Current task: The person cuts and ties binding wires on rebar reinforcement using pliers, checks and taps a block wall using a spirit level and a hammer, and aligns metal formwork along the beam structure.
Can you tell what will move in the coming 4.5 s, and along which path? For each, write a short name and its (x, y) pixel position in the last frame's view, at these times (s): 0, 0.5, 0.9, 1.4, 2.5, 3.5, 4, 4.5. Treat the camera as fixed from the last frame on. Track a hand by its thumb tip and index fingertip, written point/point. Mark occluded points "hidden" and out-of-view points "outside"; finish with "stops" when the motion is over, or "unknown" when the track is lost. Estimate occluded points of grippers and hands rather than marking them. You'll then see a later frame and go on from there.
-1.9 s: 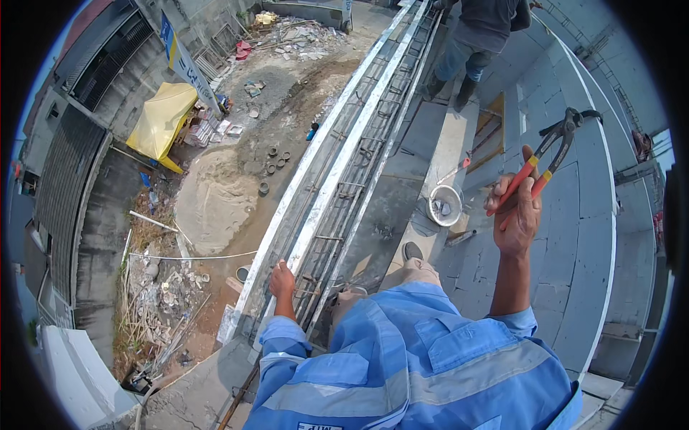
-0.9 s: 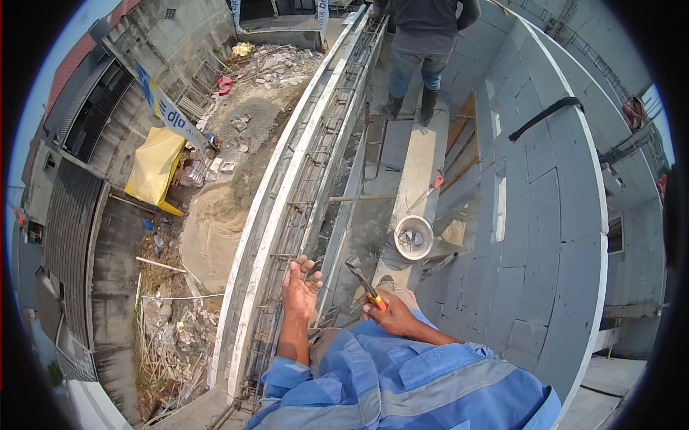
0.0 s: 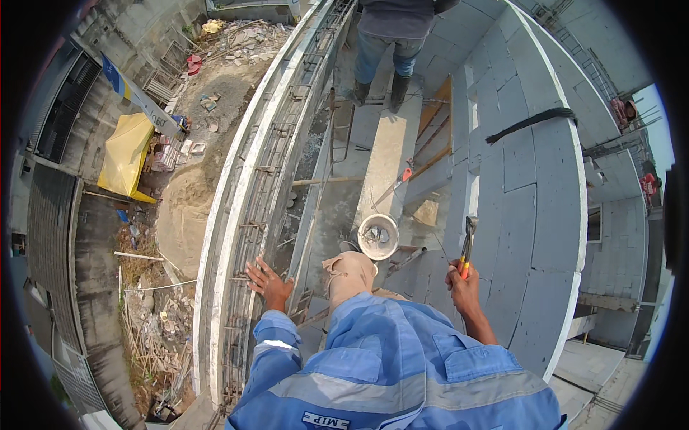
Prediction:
pliers with red and yellow handles: (466, 256) (461, 223) (459, 196) (432, 147) (330, 68) (312, 91) (306, 88) (307, 88)
piece of thin binding wire: (441, 249) (442, 226) (443, 205) (419, 154) hidden hidden hidden hidden
left hand: (291, 279)/(255, 258) (292, 284)/(255, 264) (278, 266)/(248, 264) (278, 184)/(259, 179) (278, 169)/(260, 167) (283, 167)/(258, 170) (246, 137)/(228, 139) (285, 136)/(262, 142)
right hand: (450, 268)/(450, 267) (451, 236)/(452, 236) (450, 209)/(450, 209) (428, 159)/(429, 160) (326, 73)/(326, 70) (319, 88)/(315, 81) stops

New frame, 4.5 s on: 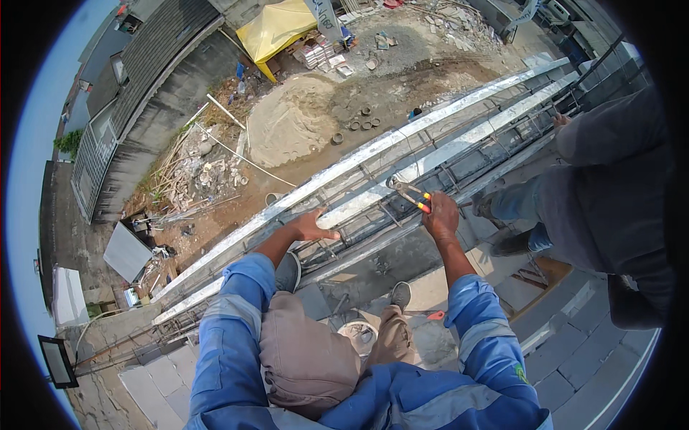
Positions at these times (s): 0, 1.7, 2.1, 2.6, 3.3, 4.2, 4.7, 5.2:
pliers with red and yellow handles: (415, 197) (410, 253) (389, 217) (396, 218) (372, 185) (391, 199) (384, 206) (365, 189)
piece of thin binding wire: hidden (382, 280) (382, 307) hidden hidden hidden hidden hidden
left hand: (336, 239)/(323, 208) (368, 196)/(369, 198) (363, 192)/(365, 190) (363, 187)/(365, 186) (360, 188)/(361, 189) (371, 181)/(371, 180) (371, 184)/(371, 184) (370, 189)/(370, 187)
right hand: (430, 205)/(432, 201) (390, 263)/(390, 262) (374, 234)/(374, 237) (387, 239)/(394, 239) (385, 203)/(390, 201) (399, 214)/(407, 213) (392, 228)/(400, 223) (381, 207)/(389, 201)

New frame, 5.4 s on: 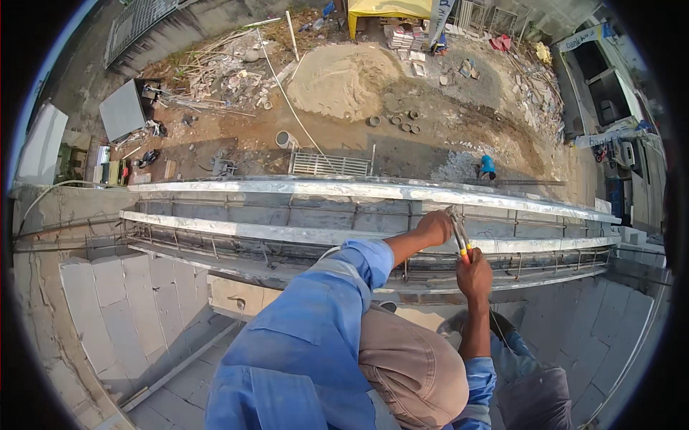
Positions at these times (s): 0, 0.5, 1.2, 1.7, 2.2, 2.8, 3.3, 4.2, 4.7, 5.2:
pliers with red and yellow handles: (461, 241) (422, 242) (480, 292) (506, 311) (445, 256) (363, 216) (353, 210) (345, 232) (303, 202) (314, 193)
piece of thin binding wire: (498, 328) hidden hidden (454, 317) (367, 312) (301, 302) (307, 259) (316, 219) (326, 228) (325, 224)
left hand: (445, 228)/(443, 229) (417, 216)/(419, 211) (311, 244)/(304, 220) (298, 235)/(295, 210) (300, 281)/(290, 272) (308, 303)/(302, 296) (305, 258)/(296, 255) (320, 224)/(315, 217) (323, 219)/(321, 216) (325, 217)/(328, 217)
right hand: (462, 259)/(468, 257) (426, 262)/(433, 262) (485, 309)/(489, 304) (497, 329)/(506, 327) (435, 279)/(443, 279) (366, 237)/(374, 239) (354, 229)/(361, 232) (343, 257)/(350, 264) (318, 217)/(325, 207) (331, 205)/(333, 196)

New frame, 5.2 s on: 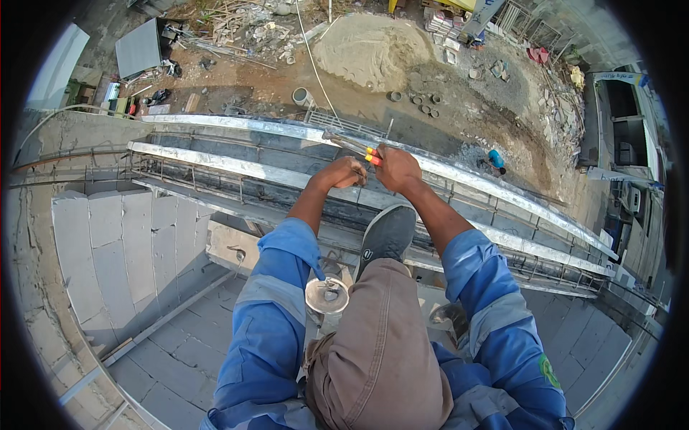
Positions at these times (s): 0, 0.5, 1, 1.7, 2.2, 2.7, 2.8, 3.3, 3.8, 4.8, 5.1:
pliers with red and yellow handles: (360, 150) (359, 151) (347, 190) (346, 172) (361, 161) (371, 182) (367, 190) (380, 168) (392, 162) (405, 168) (404, 170)
piece of thin binding wire: (358, 185) (358, 188) (335, 173) (356, 194) (354, 187) (353, 194) (351, 194) (361, 189) (371, 187) stops
left hand: (360, 178)/(363, 179) (357, 182)/(357, 183) (346, 167)/(347, 171) (357, 201)/(358, 185) (361, 195)/(358, 186) (360, 196)/(362, 191) (358, 196)/(360, 190) (359, 189)/(367, 188) (366, 191)/(368, 184) (374, 178)/(380, 171) (374, 174)/(380, 170)
right hand: (376, 166)/(378, 157) (374, 164)/(377, 158) (364, 209)/(373, 204) (369, 182)/(368, 170) (377, 175)/(383, 169) (386, 191)/(392, 188) (384, 200)/(390, 198) (373, 191)/(373, 199) (384, 178)/(386, 186) (422, 163)/(405, 144) (423, 176)/(404, 153)

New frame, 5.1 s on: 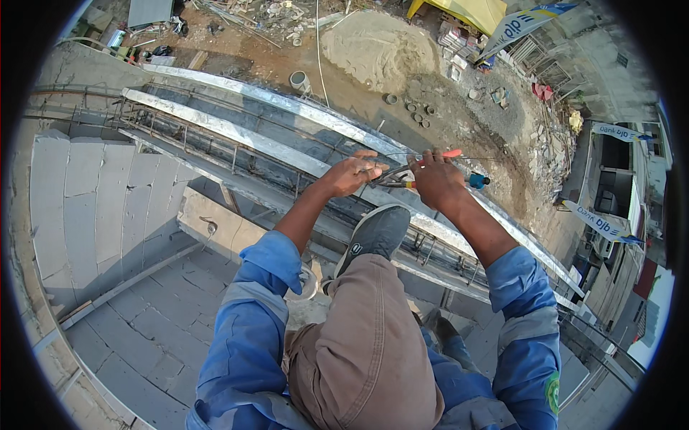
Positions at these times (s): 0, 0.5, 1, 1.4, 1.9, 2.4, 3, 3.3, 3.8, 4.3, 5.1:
pliers with red and yellow handles: (409, 174) (400, 184) (394, 180) (405, 184) (404, 180) (400, 189) (402, 175) (400, 175) (400, 174) stops
piece of thin binding wire: (377, 180) (367, 184) (367, 185) (379, 182) (380, 181) (374, 184) (375, 185) (393, 197) (386, 191) (373, 177) (376, 159)
left hand: (382, 171)/(385, 169) (368, 187)/(373, 176) (364, 196)/(361, 185) (371, 195)/(371, 183) (360, 207)/(363, 184) (349, 206)/(357, 183) (350, 211)/(359, 182) (349, 211)/(359, 181) (354, 211)/(360, 181) (358, 203)/(362, 180) (359, 202)/(363, 179)
right hand: (426, 183)/(413, 157) (416, 199)/(426, 195) (421, 182)/(414, 172) (404, 187)/(438, 197) (424, 186)/(422, 172) (404, 198)/(428, 205) (423, 173)/(422, 161) (429, 180)/(436, 179) (425, 193)/(435, 173) (415, 174)/(422, 164) (428, 165)/(431, 162)

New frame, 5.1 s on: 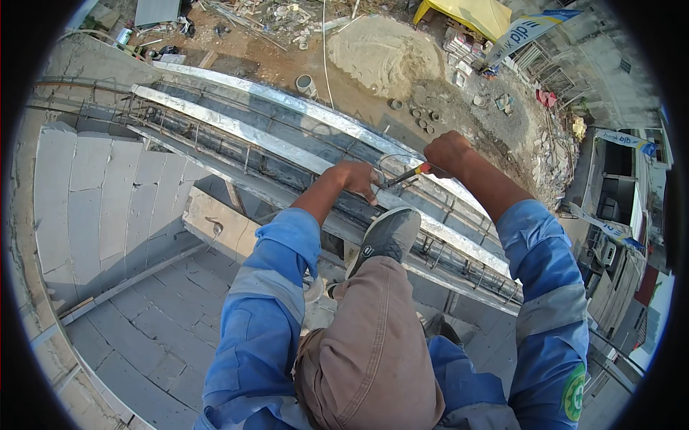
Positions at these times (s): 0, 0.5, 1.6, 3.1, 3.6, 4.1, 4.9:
pliers with red and yellow handles: (411, 173) (419, 177) (431, 167) (417, 184) (418, 183) (416, 181) (449, 235)
piece of thin binding wire: (388, 163) (397, 163) (409, 165) (409, 160) (401, 168) (392, 175) (419, 173)
left hand: (371, 206)/(374, 183) (392, 193)/(395, 177) (399, 184)/(409, 175) (396, 175)/(399, 168) (402, 173)/(401, 176) (390, 179)/(394, 180) (417, 181)/(420, 184)
right hand: (439, 170)/(442, 167) (447, 182)/(450, 176) (454, 170)/(443, 145) (432, 200)/(453, 194) (443, 190)/(437, 170) (434, 182)/(443, 177) (457, 252)/(464, 218)

